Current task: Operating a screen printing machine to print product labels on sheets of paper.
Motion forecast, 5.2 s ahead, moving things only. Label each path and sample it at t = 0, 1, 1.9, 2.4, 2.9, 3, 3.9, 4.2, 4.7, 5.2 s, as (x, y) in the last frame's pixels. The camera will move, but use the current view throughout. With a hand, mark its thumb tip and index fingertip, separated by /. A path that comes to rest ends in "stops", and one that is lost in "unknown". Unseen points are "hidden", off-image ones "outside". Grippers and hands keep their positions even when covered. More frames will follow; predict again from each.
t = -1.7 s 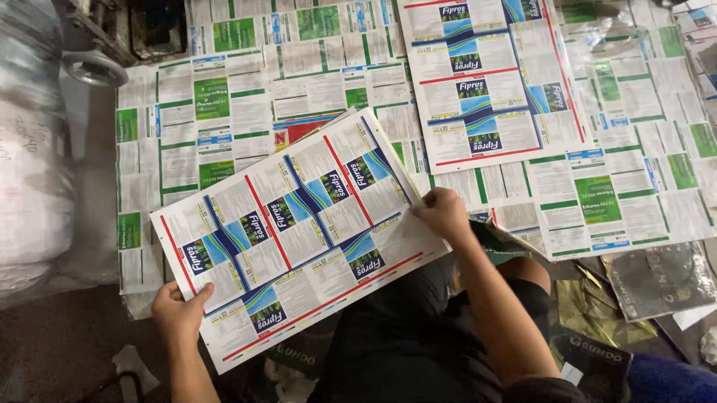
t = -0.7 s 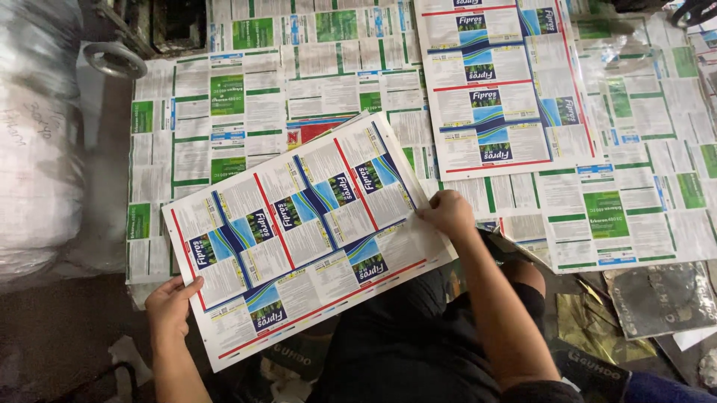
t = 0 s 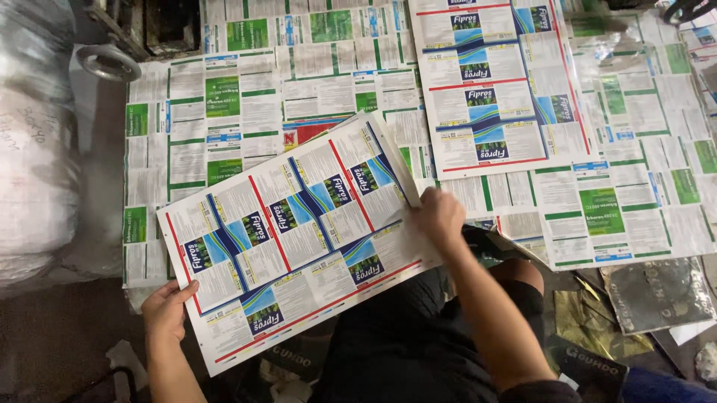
stack of Fipros label sheets: (301, 241) (299, 239) (299, 239) (299, 243) (294, 244) (294, 244) (295, 163) (310, 111) (314, 94) (316, 88)
left hand: (194, 282)/(188, 277) (191, 283)/(188, 278) (191, 282)/(190, 276) (189, 285)/(188, 279) (197, 292)/(197, 281) (197, 292)/(197, 281) (291, 259)/(276, 253) (325, 203)/(306, 204) (337, 181)/(317, 190) (338, 175)/(314, 183)
right hand: (412, 210)/(422, 207) (416, 209)/(423, 208) (410, 208)/(425, 208) (407, 210)/(425, 207) (406, 212)/(421, 209) (405, 212)/(422, 207) (509, 252)/(521, 248) (530, 265)/(542, 264) (545, 275)/(558, 277) (542, 268)/(551, 266)

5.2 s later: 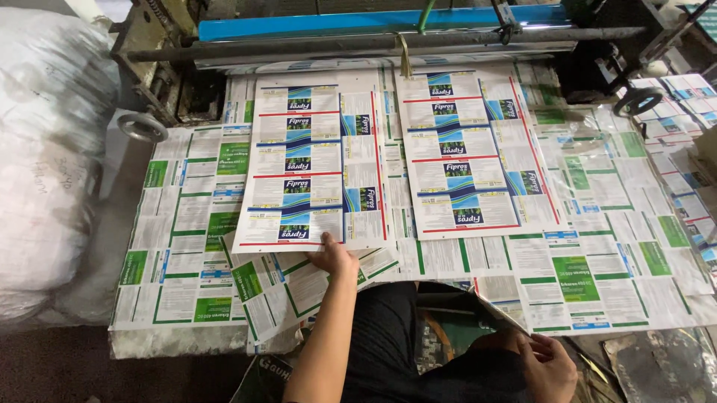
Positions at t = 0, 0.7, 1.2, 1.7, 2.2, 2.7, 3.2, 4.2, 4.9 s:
stack of Fipros label sheets: (475, 151) (475, 151) (473, 150) (470, 153) (489, 236) (516, 226) (600, 180) (656, 279) (585, 299)
left hand: (328, 235)/(305, 241) (335, 252)/(309, 265) (424, 206)/(402, 190) (427, 187)/(416, 186) (430, 248)/(418, 232) (449, 252)/(441, 231) (460, 208)/(447, 193) (529, 199)/(519, 177) (473, 309)/(462, 305)
right hand: (522, 337)/(533, 336) (533, 310)/(549, 308) (535, 180)/(559, 172) (526, 174)/(545, 177) (546, 271)/(558, 256) (575, 288)/(587, 275) (630, 271)/(674, 265) unknown

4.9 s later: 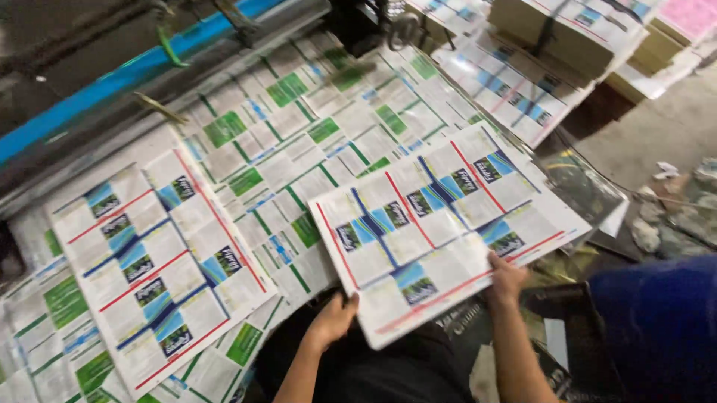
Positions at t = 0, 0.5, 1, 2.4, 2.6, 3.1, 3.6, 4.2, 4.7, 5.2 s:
stack of Fipros label sheets: (439, 227) (403, 240) (391, 242) (397, 227) (391, 228) (391, 227) (388, 227) (389, 226) (393, 224) (396, 225)
left hand: (360, 296)/(355, 295) (312, 279)/(306, 264) (303, 275)/(295, 260) (309, 252)/(299, 244) (308, 253)/(295, 244) (297, 244)/(293, 247) (296, 244)/(291, 246) (296, 245)/(286, 244) stops
right hand: (490, 252)/(498, 247) (534, 278)/(515, 268) (485, 250)/(485, 241) (493, 233)/(499, 232) (495, 243)/(498, 246) (496, 235)/(506, 237) (492, 236)/(504, 238) (492, 230)/(505, 232) (494, 229)/(511, 228) (496, 226)/(511, 230)

